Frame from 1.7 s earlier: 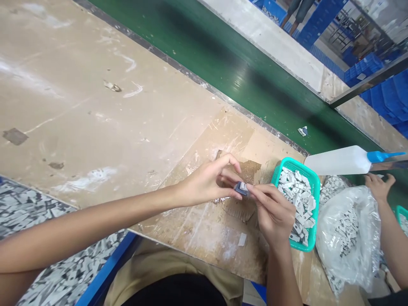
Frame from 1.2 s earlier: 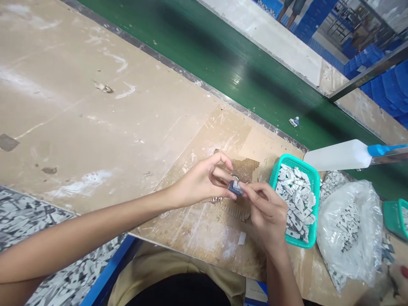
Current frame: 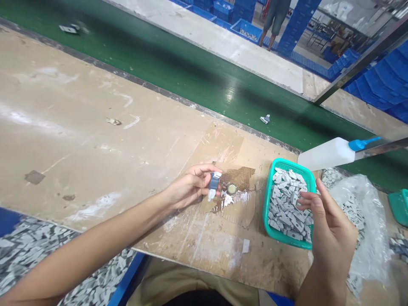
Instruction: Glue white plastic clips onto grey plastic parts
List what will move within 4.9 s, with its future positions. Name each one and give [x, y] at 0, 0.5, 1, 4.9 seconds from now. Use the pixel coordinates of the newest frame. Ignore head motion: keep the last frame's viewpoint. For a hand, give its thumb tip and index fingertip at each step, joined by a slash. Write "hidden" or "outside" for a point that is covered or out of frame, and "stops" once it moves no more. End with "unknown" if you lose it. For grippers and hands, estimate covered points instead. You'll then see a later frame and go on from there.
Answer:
right hand: [315, 198]/[319, 182] [304, 202]/[302, 190] [286, 186]/[281, 178] [248, 197]/[246, 185]

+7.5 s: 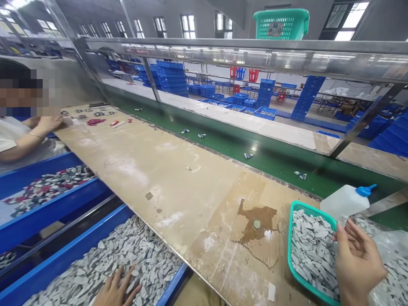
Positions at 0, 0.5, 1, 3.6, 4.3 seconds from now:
small white plastic clip: [342, 221] [343, 221] [344, 220] [354, 222] [386, 232]
handful of white plastic pieces: hidden hidden hidden [198, 227] [317, 229]
right hand: [338, 226]/[352, 219] [340, 225]/[353, 220] [339, 224]/[352, 220] [352, 226]/[360, 221] [389, 235]/[389, 231]

